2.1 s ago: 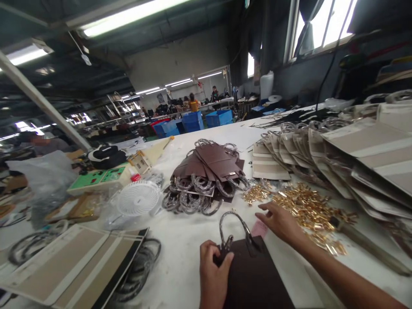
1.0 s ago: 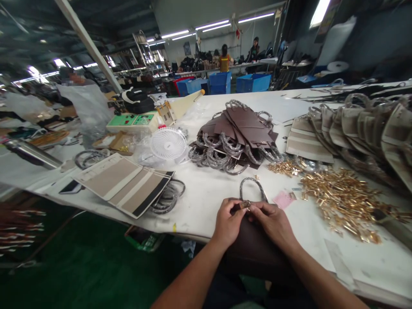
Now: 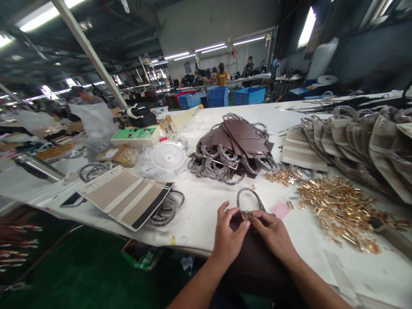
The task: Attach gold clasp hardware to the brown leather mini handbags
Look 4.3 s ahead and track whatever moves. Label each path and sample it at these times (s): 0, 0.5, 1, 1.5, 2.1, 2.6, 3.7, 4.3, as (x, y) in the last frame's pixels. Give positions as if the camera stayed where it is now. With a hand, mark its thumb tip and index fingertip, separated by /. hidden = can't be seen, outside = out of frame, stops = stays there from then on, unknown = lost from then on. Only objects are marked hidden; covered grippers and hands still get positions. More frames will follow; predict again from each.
brown leather handbag panel with beige striped backing: (256, 256) (256, 255) (253, 249) (254, 250) (256, 247) (256, 245) (260, 251) (261, 245)
gold clasp: (248, 217) (249, 211) (247, 207) (245, 209) (250, 211) (251, 213) (262, 212) (268, 215)
left hand: (243, 223)/(240, 212) (250, 219)/(252, 210) (248, 211)/(248, 207) (248, 212)/(249, 210) (248, 213)/(249, 210) (249, 215)/(252, 213) (232, 210)/(234, 205) (238, 205)/(247, 209)
right hand: (249, 217)/(247, 220) (254, 213)/(250, 210) (251, 208)/(251, 210) (251, 214)/(252, 216) (254, 212)/(254, 213) (254, 208)/(252, 215) (267, 208)/(262, 206) (270, 218)/(265, 214)

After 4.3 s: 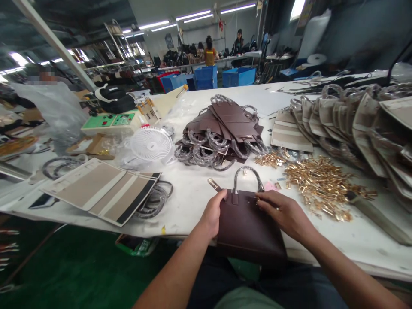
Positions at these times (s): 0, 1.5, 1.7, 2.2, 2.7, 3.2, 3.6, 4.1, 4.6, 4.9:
brown leather handbag panel with beige striped backing: (250, 227) (246, 226) (245, 225) (246, 225) (245, 226) (248, 224) (242, 228) (247, 232) (239, 235) (236, 236)
gold clasp: (256, 199) (248, 203) (247, 203) (248, 205) (243, 202) (238, 199) (234, 197) (239, 202) (234, 205) (232, 205)
left hand: (227, 192)/(237, 195) (228, 191)/(241, 197) (228, 191)/(242, 197) (228, 192)/(243, 197) (228, 191)/(241, 196) (227, 190)/(235, 194) (212, 194)/(219, 195) (214, 194)/(220, 199) (210, 198)/(219, 202) (209, 198)/(219, 203)
right hand: (259, 202)/(253, 198) (251, 205)/(245, 202) (252, 204)/(245, 204) (252, 205)/(246, 204) (248, 205)/(242, 205) (246, 205)/(240, 202) (275, 184)/(275, 183) (248, 197)/(245, 196) (228, 217)/(228, 218) (224, 220)/(224, 221)

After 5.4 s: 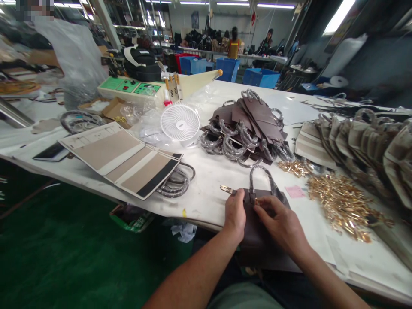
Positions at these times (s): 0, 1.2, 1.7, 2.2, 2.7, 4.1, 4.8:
brown leather handbag panel with beige striped backing: (268, 230) (269, 231) (275, 220) (281, 228) (266, 223) (276, 229) (274, 231)
gold clasp: hidden hidden (271, 199) (271, 197) (259, 197) (267, 200) hidden
small gold strap loop: (256, 202) (250, 201) (250, 197) (254, 197) (243, 198) (252, 203) hidden
left hand: (241, 189)/(249, 196) (247, 191)/(254, 196) (248, 193)/(249, 195) (251, 192)/(250, 192) (243, 188)/(229, 180) (293, 178)/(281, 188) (277, 209)/(270, 194)
right hand: (256, 206)/(256, 202) (251, 204)/(247, 202) (253, 203)/(246, 200) (257, 200)/(251, 196) (290, 182)/(285, 181) (284, 200)/(279, 202) (291, 209)/(283, 203)

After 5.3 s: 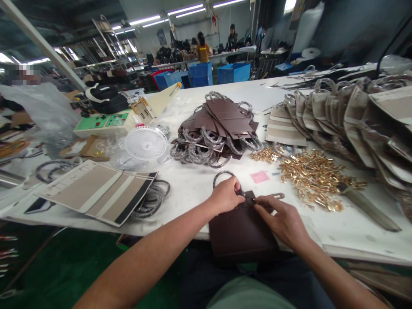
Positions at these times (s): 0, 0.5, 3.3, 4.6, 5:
brown leather handbag panel with beige striped backing: (243, 228) (243, 227) hidden (92, 175) (92, 175)
right hand: (258, 206)/(255, 203) (260, 207)/(256, 203) (214, 189)/(216, 190) (246, 123)/(240, 117) (229, 143)/(226, 131)

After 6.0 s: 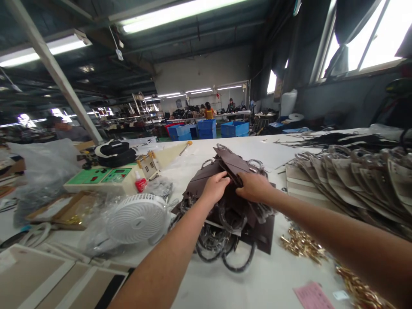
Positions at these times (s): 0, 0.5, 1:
bunch of brown leather panels with handles: (237, 167) (238, 175) (240, 178)
right hand: (240, 189)/(241, 178) (240, 201)/(241, 193) (237, 216)/(238, 200)

